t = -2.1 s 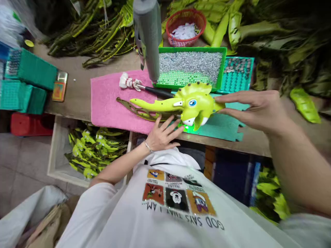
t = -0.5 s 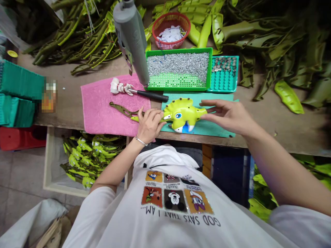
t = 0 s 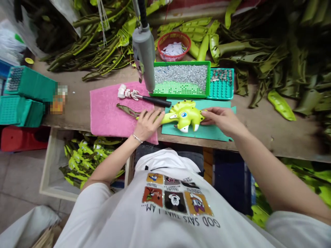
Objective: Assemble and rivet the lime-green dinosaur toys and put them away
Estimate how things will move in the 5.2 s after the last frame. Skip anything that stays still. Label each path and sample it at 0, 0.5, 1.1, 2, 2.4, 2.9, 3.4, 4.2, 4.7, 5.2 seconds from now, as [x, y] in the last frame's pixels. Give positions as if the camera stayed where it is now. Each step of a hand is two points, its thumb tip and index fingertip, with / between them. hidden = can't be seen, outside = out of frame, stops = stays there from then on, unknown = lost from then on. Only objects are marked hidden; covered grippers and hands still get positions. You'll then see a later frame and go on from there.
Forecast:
lime-green dinosaur head shell: [184, 116] [177, 105] [184, 108] [182, 122] [183, 122] [177, 119] [167, 120] [177, 122] [174, 122] [173, 124]
dark olive wing frame with lower shell: [130, 112] [126, 110] [127, 107] [131, 113] [130, 114] [124, 111] [124, 109] [130, 111] [128, 113] [128, 111]
dark olive wing frame: hidden hidden hidden hidden hidden hidden hidden hidden [247, 102] [246, 112]
left hand: [162, 123]/[165, 113] [163, 115]/[164, 105] [142, 113]/[143, 108] [171, 127]/[168, 119] [175, 127]/[167, 119] [169, 124]/[162, 118] [160, 125]/[154, 114] [172, 135]/[179, 111] [175, 135]/[179, 114] [170, 135]/[179, 116]
right hand: [199, 111]/[201, 113] [186, 115]/[187, 111] [141, 113]/[142, 114] [201, 109]/[198, 110] [203, 109]/[199, 110] [195, 112]/[193, 114] [212, 111]/[208, 109] outside [200, 117]/[198, 117] [188, 129]/[189, 121]

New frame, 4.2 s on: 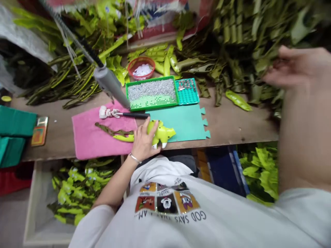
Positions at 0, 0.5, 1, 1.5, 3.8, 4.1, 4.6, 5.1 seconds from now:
lime-green dinosaur head shell: [158, 133] [155, 133] [155, 135] [156, 137] [137, 137] [130, 135] [130, 133] [127, 133]
dark olive wing frame with lower shell: [113, 132] [111, 134] [110, 131] [111, 134] [91, 123] [88, 124] [82, 121] [72, 122]
dark olive wing frame: hidden [204, 107] [205, 116] hidden [191, 127] [182, 124] [179, 124] [173, 124]
olive handle cover: hidden hidden hidden hidden hidden hidden [274, 90] [201, 110]
left hand: [157, 145]/[157, 123] [159, 145]/[157, 126] [155, 146]/[157, 127] [156, 148]/[159, 130] [139, 143]/[138, 135] [131, 140]/[132, 132] [133, 140]/[133, 133] [130, 140]/[130, 135]
right hand: [275, 45]/[269, 63] [173, 125]/[174, 125] [166, 138]/[168, 130] unknown

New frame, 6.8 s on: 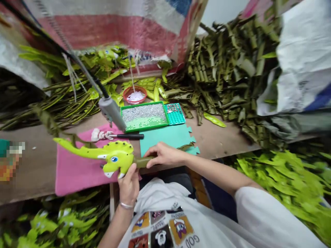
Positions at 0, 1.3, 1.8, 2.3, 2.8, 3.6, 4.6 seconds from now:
lime-green dinosaur head shell: [115, 158] [120, 156] [118, 154] [120, 157] [122, 158] [121, 154] [122, 154]
dark olive wing frame with lower shell: [61, 134] [83, 150] [85, 152] stops
dark olive wing frame: [178, 150] [167, 142] [176, 133] [179, 139] [180, 140] [174, 141] [182, 140]
lime-green curved cover piece: hidden [161, 74] [176, 148] [173, 148] [172, 149] [169, 149] hidden
lime-green curved cover piece: [215, 120] [215, 120] [215, 120] [215, 120] [215, 120] [211, 118] [164, 155]
left hand: [134, 163]/[130, 162] [152, 158]/[151, 151] [157, 164]/[155, 140] [163, 167]/[159, 137] [159, 160]/[159, 139] [163, 152]/[156, 155] [165, 150]/[163, 156]
right hand: [147, 167]/[144, 161] [164, 90]/[164, 80] [165, 157]/[168, 147] [161, 160]/[163, 151] [164, 158]/[165, 146] [218, 125]/[216, 118] [165, 158]/[163, 153]

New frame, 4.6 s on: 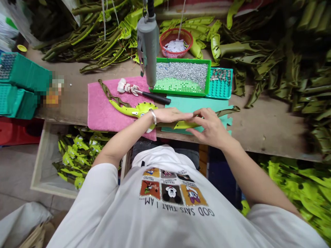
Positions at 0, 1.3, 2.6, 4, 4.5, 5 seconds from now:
lime-green dinosaur head shell: [142, 110] [141, 111] [164, 118] [176, 118] stops
dark olive wing frame with lower shell: [111, 97] [108, 97] [111, 101] [129, 105] stops
dark olive wing frame: [217, 114] [205, 112] [229, 106] [230, 108] stops
olive handle cover: hidden hidden [188, 120] [202, 119] stops
lime-green curved cover piece: [186, 125] [191, 120] [224, 112] stops
left hand: [191, 119]/[184, 125] [165, 123]/[174, 114] [148, 119]/[154, 109] [175, 69]/[185, 65] [176, 84]/[185, 79] [171, 104]/[181, 102]
right hand: [187, 127]/[185, 122] [197, 121]/[209, 116] [192, 123]/[188, 115] [186, 70]/[182, 67] [184, 92]/[185, 85] [181, 112]/[181, 110]

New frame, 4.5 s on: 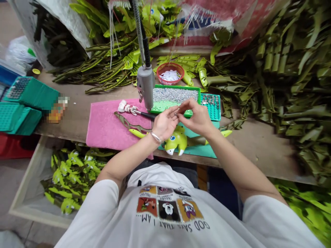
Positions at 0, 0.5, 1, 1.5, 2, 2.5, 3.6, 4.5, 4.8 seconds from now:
left hand: [171, 108]/[179, 105] [167, 126]/[176, 125] [159, 141]/[160, 135] [155, 140]/[163, 137] [156, 147]/[155, 139] [136, 143]/[132, 142] [153, 135]/[156, 128] [154, 137]/[155, 128] [144, 138]/[130, 126]
right hand: [179, 115]/[179, 110] [176, 133]/[176, 132] [184, 133]/[186, 133] [165, 146]/[164, 146] [169, 142]/[169, 143] [166, 139]/[165, 140] [178, 108]/[177, 105] [170, 151]/[169, 150] [171, 151]/[169, 147]

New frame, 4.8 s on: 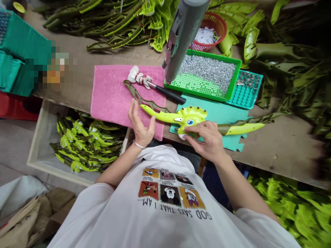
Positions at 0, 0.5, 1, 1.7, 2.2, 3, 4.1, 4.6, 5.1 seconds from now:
lime-green dinosaur head shell: [189, 121] [189, 122] [188, 123] [179, 124] [185, 126] [189, 123] [192, 120] [191, 118] [192, 121]
dark olive wing frame: [251, 121] [251, 122] [257, 121] [242, 122] [246, 122] hidden hidden hidden hidden
olive handle cover: [222, 130] [214, 131] [204, 132] [209, 132] [209, 132] [210, 132] [215, 130] hidden hidden
lime-green curved cover piece: [245, 129] [248, 129] [254, 126] [239, 129] [240, 129] hidden hidden hidden [257, 124]
grey electric screwdriver: [184, 36] [184, 36] [207, 26] [211, 106] [240, 100] hidden hidden hidden [296, 109]
left hand: [157, 117]/[142, 100] [158, 117]/[152, 107] [166, 111]/[158, 108] [166, 112]/[158, 112] [166, 112]/[158, 112] [163, 113]/[157, 114] [189, 135]/[182, 126] [191, 135]/[184, 129] [190, 137]/[184, 129]
right hand: [185, 135]/[184, 130] [195, 122]/[199, 108] [158, 79]/[166, 59] [167, 111]/[173, 104] [178, 109]/[181, 100] unknown

